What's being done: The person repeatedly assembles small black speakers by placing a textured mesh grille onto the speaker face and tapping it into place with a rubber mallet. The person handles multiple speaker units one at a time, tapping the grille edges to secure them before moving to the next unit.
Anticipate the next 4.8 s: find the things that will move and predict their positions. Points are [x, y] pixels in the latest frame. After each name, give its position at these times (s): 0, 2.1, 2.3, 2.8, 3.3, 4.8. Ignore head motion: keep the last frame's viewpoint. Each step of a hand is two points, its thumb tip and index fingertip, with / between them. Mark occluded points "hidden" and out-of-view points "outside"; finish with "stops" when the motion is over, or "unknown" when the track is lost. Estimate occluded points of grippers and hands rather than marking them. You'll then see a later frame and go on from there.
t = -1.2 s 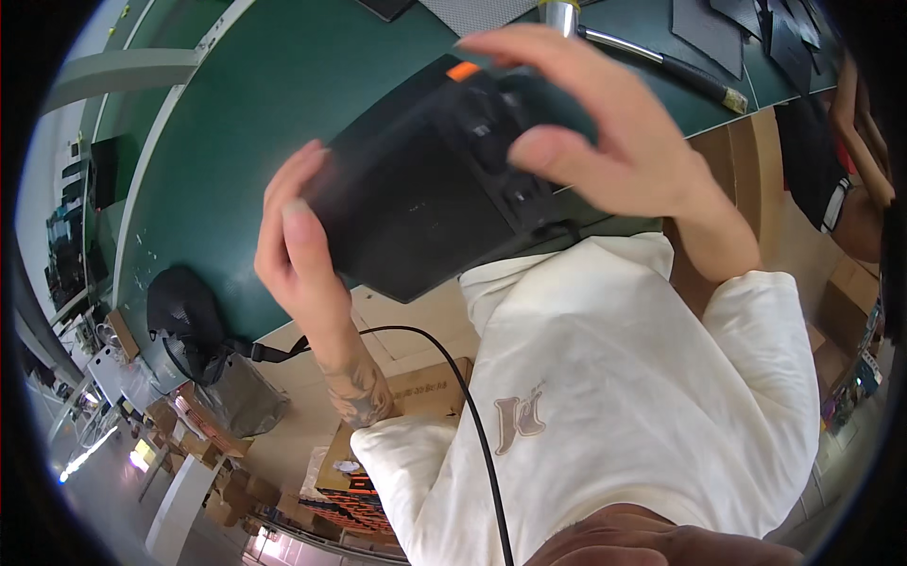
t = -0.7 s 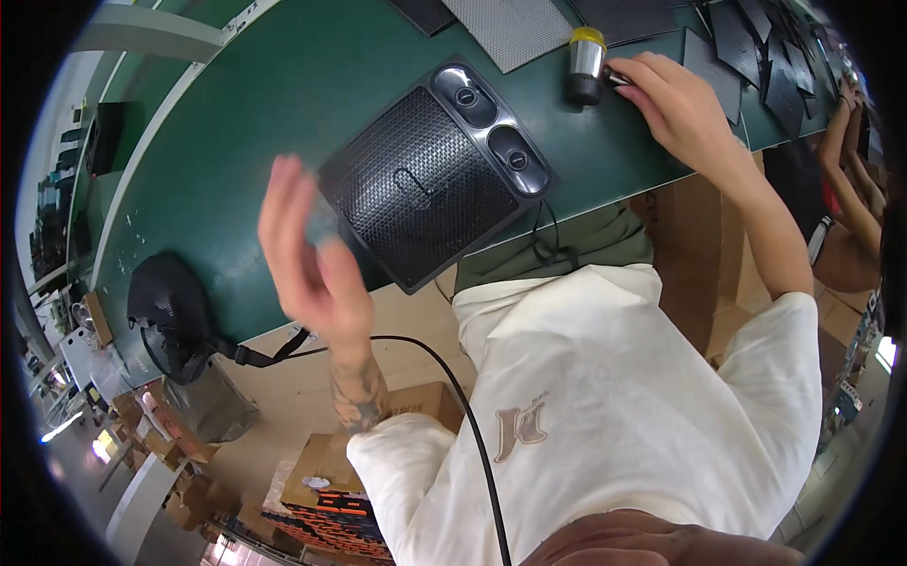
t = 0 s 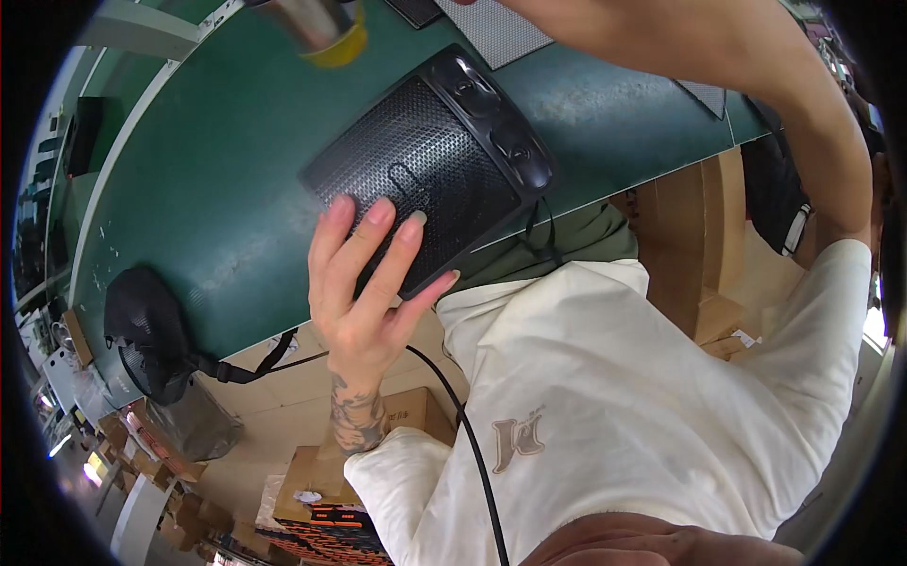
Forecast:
black speaker with orange trim: [428, 170] [459, 147] [452, 147] [434, 137] [446, 144] [306, 69]
mallet with yellow and black head: [323, 21] [352, 128] [390, 152] [453, 178] [482, 87] [626, 116]
left hand: [437, 279]/[415, 226] [436, 234]/[429, 238] [436, 236]/[431, 240] [355, 245]/[356, 181] [351, 237]/[363, 173] [294, 96]/outside
right hand: outside [427, 130]/[346, 100] [454, 140]/[377, 126] [508, 196]/[432, 187] [558, 124]/[505, 71] [618, 165]/[622, 145]

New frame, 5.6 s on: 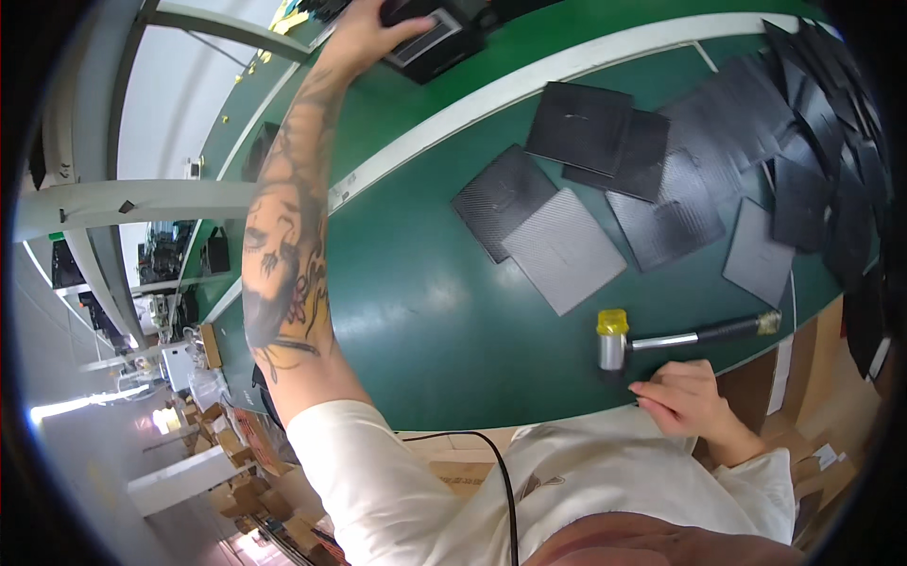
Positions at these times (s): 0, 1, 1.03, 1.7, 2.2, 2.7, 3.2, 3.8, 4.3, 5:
black speaker with orange trim: [437, 35] [454, 13] [454, 13] hidden hidden hidden hidden hidden hidden hidden
black speaker with orange trim: hidden [293, 85] [296, 74] [482, 482] [475, 411] [482, 426] [482, 426] [482, 426] [482, 426] [464, 417]
black mesh grille: [564, 250] [564, 250] [564, 250] [564, 250] [564, 250] [547, 229] [524, 408] [468, 365] [457, 381] [476, 371]
left hand: outside [295, 104]/[267, 56] [295, 93]/[258, 48] [389, 372]/[423, 295] [457, 362]/[419, 313] [396, 371]/[389, 334] [467, 411]/[469, 350] [416, 384]/[430, 338] [420, 379]/[430, 333] [430, 369]/[452, 384]
right hand: [644, 397]/[638, 388] [649, 395]/[642, 384] [647, 392]/[640, 381] [516, 448]/[528, 376] [530, 385]/[529, 330] [541, 259]/[542, 199] [533, 399]/[508, 356] [496, 393]/[478, 302] [486, 399]/[442, 336] [505, 407]/[451, 375]

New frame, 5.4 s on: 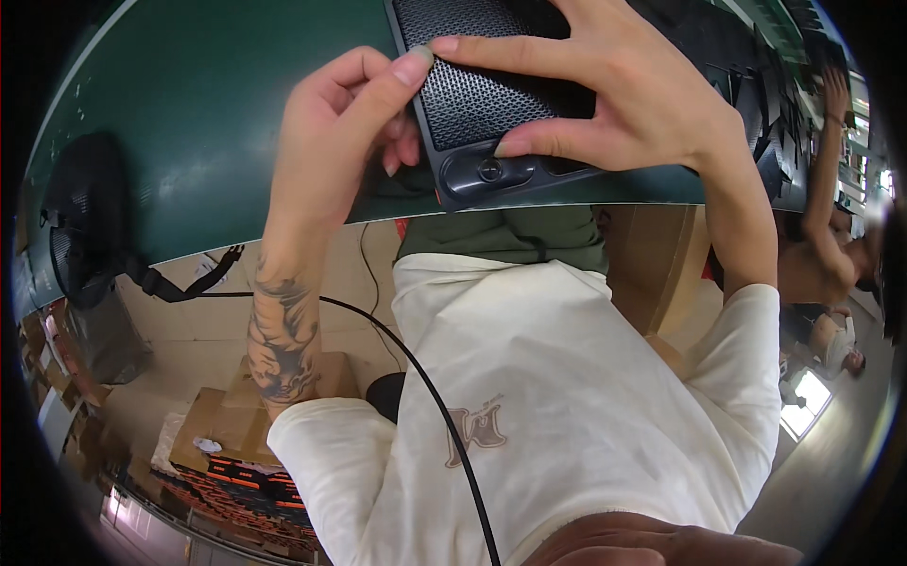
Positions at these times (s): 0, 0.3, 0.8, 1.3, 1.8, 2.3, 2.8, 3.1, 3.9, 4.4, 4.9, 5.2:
mallet with yellow and black head: [604, 129] [604, 129] [604, 129] [604, 129] [604, 129] [604, 129] [604, 129] [604, 129] [633, 118] outside outside outside
black speaker with orange trim: [503, 99] [493, 96] [498, 107] [543, 87] [542, 55] [639, 51] [621, 57] [618, 42] [483, 56] [482, 62] [471, 74] [473, 58]
black mesh grille: [489, 71] [478, 65] [491, 78] [550, 49] [529, 105] [627, 97] [609, 83] [590, 67] [449, 56] [449, 61] [448, 68] [451, 57]
left hand: [400, 50]/[401, 100] outside/[390, 84] outside/[378, 90] [447, 107]/outside [470, 143]/[358, 36] [452, 97]/outside [462, 96]/outside [450, 56]/outside [374, 30]/outside [381, 32]/outside [390, 37]/outside [397, 32]/outside
right hand: [513, 141]/[456, 42] [514, 137]/[453, 39] [512, 147]/[461, 59] [544, 176]/[593, 49] [590, 120]/[584, 45] [561, 118]/[645, 28] [552, 128]/[623, 6] [543, 72]/outside [667, 133]/[664, 101] outside outside outside

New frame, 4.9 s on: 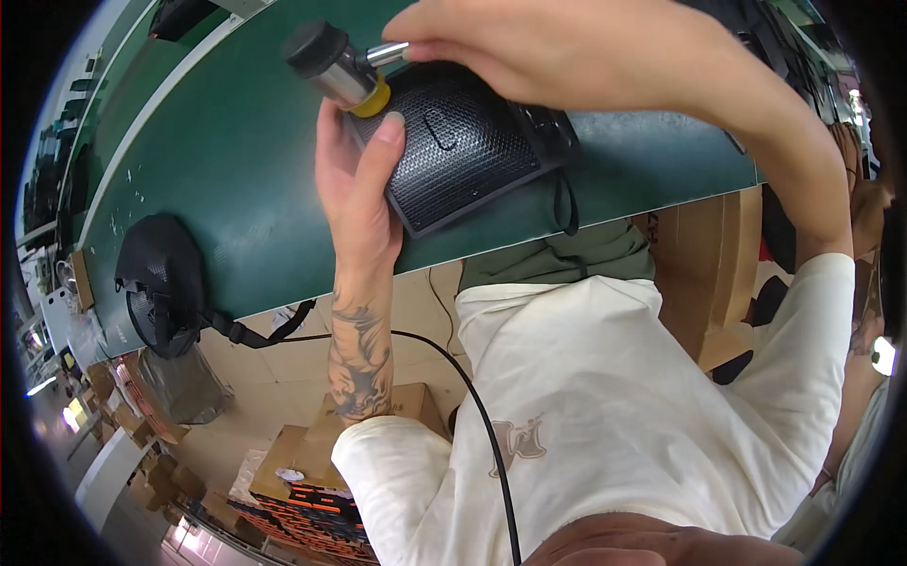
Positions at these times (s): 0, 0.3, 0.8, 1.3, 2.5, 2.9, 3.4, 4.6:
mallet with yellow and black head: [383, 57] [348, 15] [470, 14] [391, 91] [456, 132] [520, 145] [576, 103] [649, 133]
black speaker with orange trim: [461, 144] [463, 131] [464, 128] [468, 140] [486, 141] [472, 130] [474, 130] [449, 122]
black mesh grille: [442, 144] [446, 134] [447, 132] [449, 149] [472, 155] [449, 134] [451, 127] [417, 142]
left hand: [396, 121]/[357, 77] [400, 116]/[358, 70] [399, 117]/[364, 70] [435, 183]/[353, 105] [385, 70]/[408, 50] [353, 88]/[376, 64] [365, 85]/[392, 57] [418, 225]/[402, 108]
right hand: [476, 46]/[486, 46] [438, 7]/[469, 7] [528, 24]/[500, 6] [461, 102]/[426, 75] [543, 154]/[487, 108] [593, 156]/[536, 122] [624, 126]/[586, 88] [644, 144]/[644, 122]

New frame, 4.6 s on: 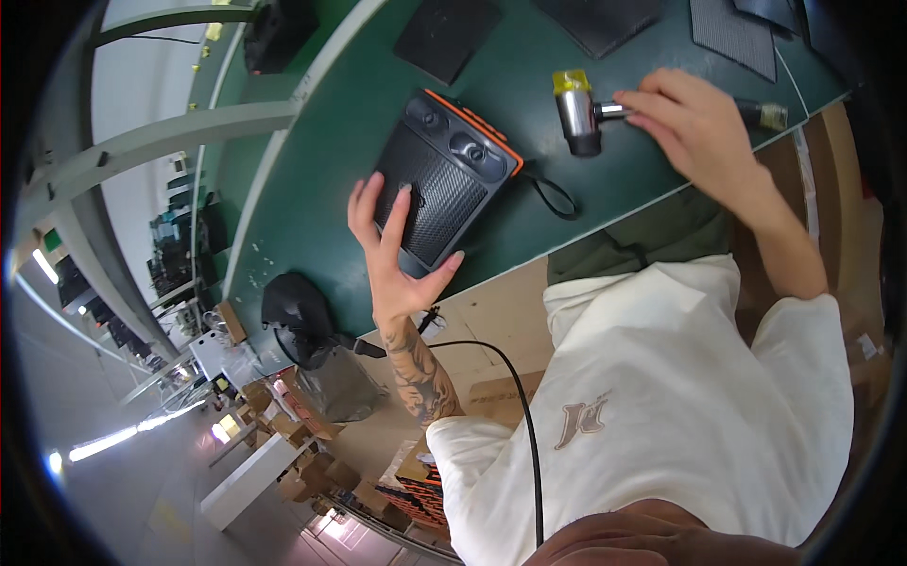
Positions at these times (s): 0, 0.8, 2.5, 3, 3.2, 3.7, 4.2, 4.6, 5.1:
black speaker with orange trim: [442, 181] [376, 135] outside hidden hidden hidden hidden hidden hidden
black speaker with orange trim: hidden hidden [326, 76] [533, 144] [542, 153] [533, 152] [509, 139] [490, 137] [470, 132]
left hand: [456, 258]/[402, 187] [343, 200]/[296, 100] [360, 115]/[220, 77] [566, 198]/[428, 134] [568, 193]/[437, 159] [563, 199]/[427, 155] [545, 193]/[395, 136] [523, 183]/[381, 132] [521, 186]/[364, 125]
right hand: [644, 121]/[632, 98] [632, 173]/[624, 157] [654, 161]/[639, 139] [508, 185]/[477, 20] [527, 163]/[475, 46] [541, 153]/[503, 6] [613, 83]/[600, 110] [556, 149]/[591, 146] [714, 154]/[699, 147]

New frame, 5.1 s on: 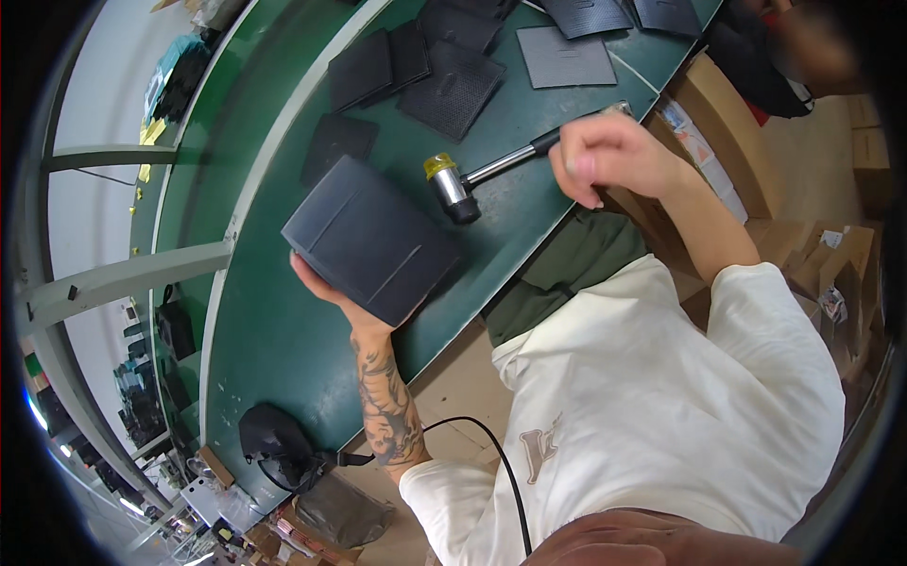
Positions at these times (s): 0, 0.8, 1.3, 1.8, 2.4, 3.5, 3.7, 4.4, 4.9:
black speaker with orange trim: [371, 241] [382, 310] [390, 303] stops
black mesh grille: [337, 147] [337, 147] [336, 165] [300, 248] [354, 321] [333, 335] [354, 298] [362, 308] [361, 312]
left hand: [429, 273]/[285, 256] [396, 342]/[324, 327] [355, 373]/[320, 354] [300, 374]/[298, 328] [296, 314]/[332, 268] [257, 352]/[285, 285] [286, 371]/[275, 325] [330, 324]/[320, 280] [334, 322]/[318, 283]
right hand: [567, 176]/[553, 177] [360, 254]/[344, 227] [373, 164]/[297, 158] [353, 250]/[273, 237] [411, 329]/[316, 309] [389, 340]/[295, 326] [402, 314]/[328, 299] [410, 330]/[344, 312] [402, 333]/[342, 309]

